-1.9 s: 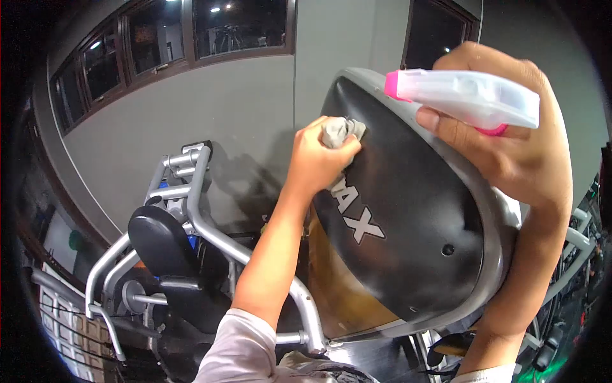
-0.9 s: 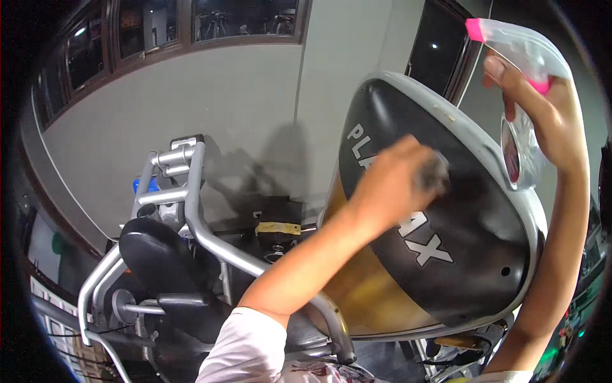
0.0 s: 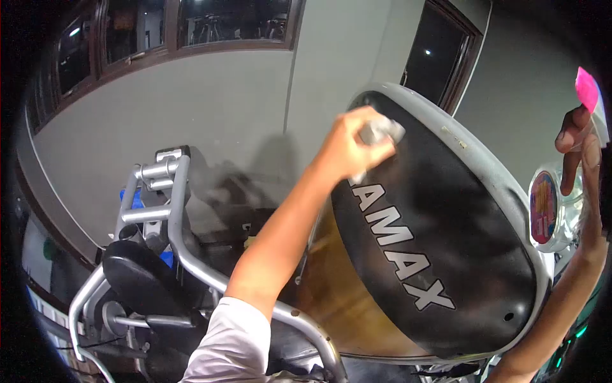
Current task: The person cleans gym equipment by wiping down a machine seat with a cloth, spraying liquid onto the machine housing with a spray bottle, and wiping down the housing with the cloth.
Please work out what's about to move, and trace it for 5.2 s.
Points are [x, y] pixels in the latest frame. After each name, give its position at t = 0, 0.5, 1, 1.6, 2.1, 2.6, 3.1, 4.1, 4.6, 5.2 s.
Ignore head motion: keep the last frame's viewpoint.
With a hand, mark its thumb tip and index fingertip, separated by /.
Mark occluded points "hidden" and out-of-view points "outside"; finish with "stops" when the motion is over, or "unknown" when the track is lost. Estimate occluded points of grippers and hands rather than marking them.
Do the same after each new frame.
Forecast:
crumpled grey cloth: [382, 132] [381, 136] [323, 147] [329, 137] [337, 118] [338, 113] [340, 109] [343, 113] [342, 133] [338, 143]
clear spray bottle with pink nozzle: [574, 172] [578, 172] [557, 194] [562, 186] [562, 192] [551, 190] [564, 201] [568, 215] [570, 197] [566, 199]
left hand: [390, 142]/[385, 129] [391, 147]/[388, 136] [334, 145]/[327, 145] [337, 139]/[327, 142] [345, 115]/[340, 117] [347, 114]/[341, 114] [352, 109]/[342, 111] [353, 111]/[345, 114] [349, 133]/[344, 133] [347, 144]/[345, 140]
right hand: [574, 130]/[555, 73] [561, 143]/[564, 112] [509, 217]/[536, 178] [523, 186]/[534, 155] [522, 206]/[533, 166] [519, 215]/[529, 167] [533, 233]/[545, 177] [553, 188]/[566, 127] [559, 127]/[572, 78] [554, 168]/[561, 127]

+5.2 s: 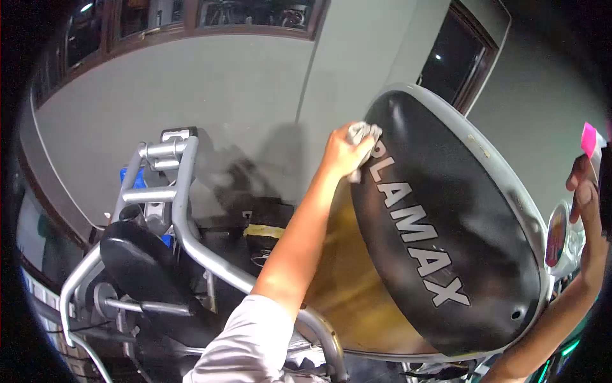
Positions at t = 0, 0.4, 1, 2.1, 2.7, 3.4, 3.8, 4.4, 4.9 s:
crumpled grey cloth: [363, 137] [344, 156] [359, 183] [348, 192] [365, 172] [385, 210] [443, 141] [454, 262] [385, 264]
clear spray bottle with pink nozzle: [577, 209] [567, 212] [586, 226] hidden hidden [602, 231] [600, 238] [599, 233] [594, 241]
left hand: [374, 138]/[370, 134] [354, 157]/[349, 160] [372, 185]/[366, 187] [360, 193]/[355, 192] [375, 172]/[369, 175] [402, 220]/[393, 207] [456, 154]/[443, 151] [454, 270]/[464, 246] [389, 277]/[390, 253]
right hand: [570, 182]/[577, 149] [567, 176]/[577, 143] [578, 221]/[580, 165] [603, 206]/[599, 180] unknown

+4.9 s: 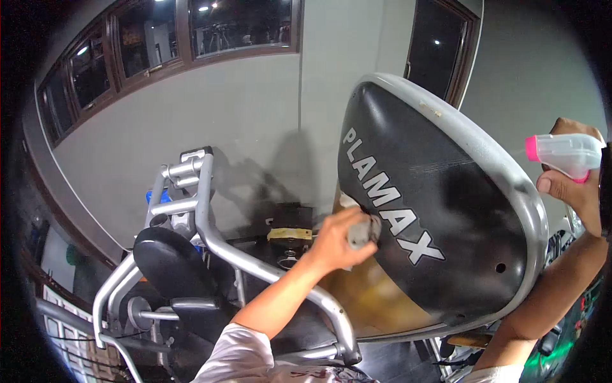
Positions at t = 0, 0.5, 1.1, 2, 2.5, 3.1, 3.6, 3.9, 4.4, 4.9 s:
crumpled grey cloth: [363, 231] [369, 149] [421, 145] [377, 126] [424, 294] [417, 284] [440, 195] [437, 317] [441, 191] [519, 308]
clear spray bottle with pink nozzle: [568, 168] [577, 169] [577, 179] [583, 177] [581, 179] [586, 182] [577, 187] [577, 203] [577, 199] [578, 210]
left hand: [369, 243]/[366, 221] [382, 153]/[374, 152] [435, 163]/[422, 147] [393, 132]/[383, 131] [431, 302]/[426, 272] [424, 291]/[420, 281] [454, 210]/[440, 187] [448, 313]/[439, 302] [453, 197]/[441, 195] [520, 305]/[522, 286]
right hand: [532, 178]/[546, 127] [539, 193]/[544, 143] [538, 195]/[548, 151] [553, 174]/[561, 132] [551, 185]/[559, 140] [566, 149]/[566, 109] [562, 159]/[561, 119] [566, 174]/[564, 133] [570, 170]/[566, 130] [572, 185]/[569, 145]

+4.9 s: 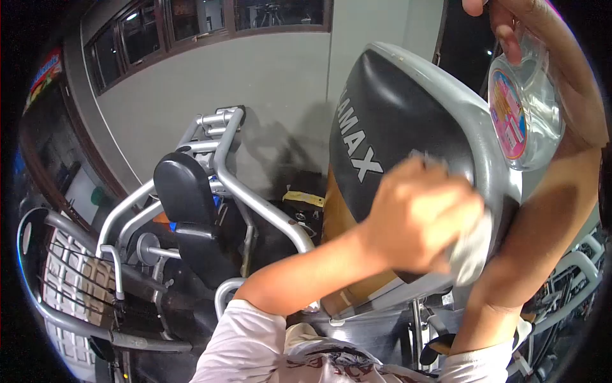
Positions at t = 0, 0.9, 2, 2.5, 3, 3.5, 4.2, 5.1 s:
crumpled grey cloth: [471, 249] [474, 253] [415, 72] [398, 60] [399, 57] [407, 58] [429, 81] [472, 103]
clear spray bottle with pink nozzle: [526, 96] [537, 91] [574, 93] [550, 83] [543, 88] [559, 110] [583, 174] [597, 219]
left hand: [474, 250]/[469, 210] [472, 239]/[472, 216] [419, 81]/[415, 71] [403, 69]/[403, 60] [406, 66]/[405, 59] [412, 65]/[410, 59] [436, 94]/[436, 84] [475, 114]/[472, 88]
right hand: [470, 40]/[478, 25] [495, 2]/[502, 2] [530, 42]/[543, 54] [503, 36]/[525, 51] [501, 47]/[522, 62] [514, 63]/[538, 76] [554, 129]/[570, 118] [577, 180]/[596, 169]

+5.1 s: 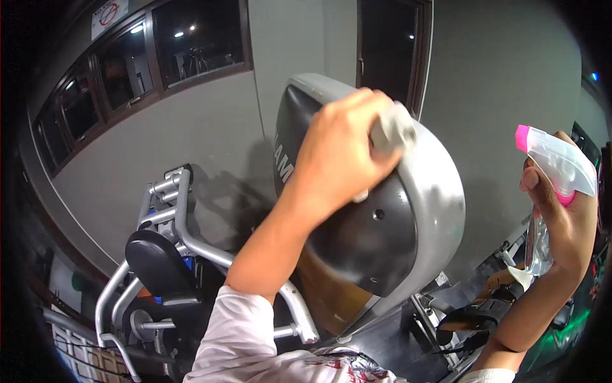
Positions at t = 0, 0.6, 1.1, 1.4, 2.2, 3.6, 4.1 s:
crumpled grey cloth: [392, 131] [444, 212] [464, 210] [471, 256] [473, 266] [412, 89] [316, 60]
clear spray bottle with pink nozzle: [551, 191] [532, 185] [534, 227] [535, 235] [549, 271] [529, 185] [442, 102]
left hand: [398, 142]/[389, 116] [430, 218]/[433, 177] [452, 209]/[455, 188] [449, 267]/[463, 250] [455, 275]/[468, 258] [416, 111]/[399, 94] [324, 70]/[312, 65]
right hand: [519, 168]/[541, 141] [503, 166]/[509, 131] [514, 226]/[514, 209] [521, 226]/[521, 216] [538, 270]/[540, 257] [513, 180]/[511, 159] [398, 111]/[419, 88]

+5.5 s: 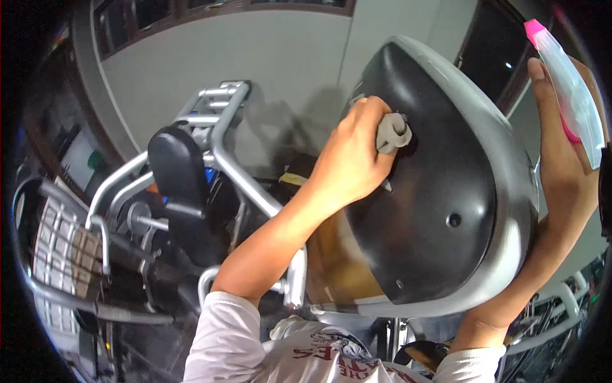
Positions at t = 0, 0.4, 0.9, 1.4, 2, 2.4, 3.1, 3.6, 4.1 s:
crumpled grey cloth: [393, 133] [393, 223] [367, 319] [344, 257] [319, 191] [350, 296] [339, 260] [318, 203] [330, 217]
clear spray bottle with pink nozzle: [569, 105] [580, 117] [596, 184] [487, 322] [394, 364] [393, 351] [393, 337] [372, 346] [378, 362]
left hand: [390, 131]/[386, 118] [405, 215]/[387, 212] [379, 308]/[370, 303] unknown
right hand: [528, 72]/[543, 66] [555, 101]/[566, 99] unknown

